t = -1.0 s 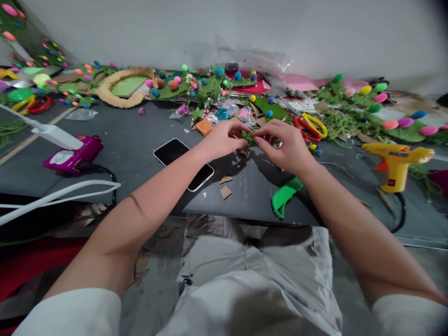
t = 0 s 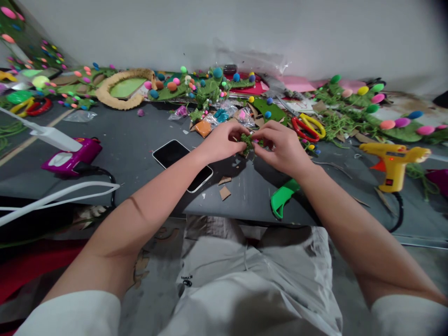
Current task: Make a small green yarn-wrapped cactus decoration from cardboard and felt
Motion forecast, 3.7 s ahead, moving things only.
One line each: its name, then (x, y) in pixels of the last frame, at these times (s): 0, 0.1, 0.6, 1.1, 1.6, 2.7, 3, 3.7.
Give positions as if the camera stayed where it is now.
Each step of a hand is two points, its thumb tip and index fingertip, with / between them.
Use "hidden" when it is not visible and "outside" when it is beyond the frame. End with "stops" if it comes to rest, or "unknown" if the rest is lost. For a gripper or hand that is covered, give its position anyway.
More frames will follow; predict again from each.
right hand: (254, 145)/(250, 144) (253, 146)/(248, 145) (252, 145)/(250, 147) (267, 134)/(266, 130) (251, 148)/(250, 139) (253, 145)/(254, 147) stops

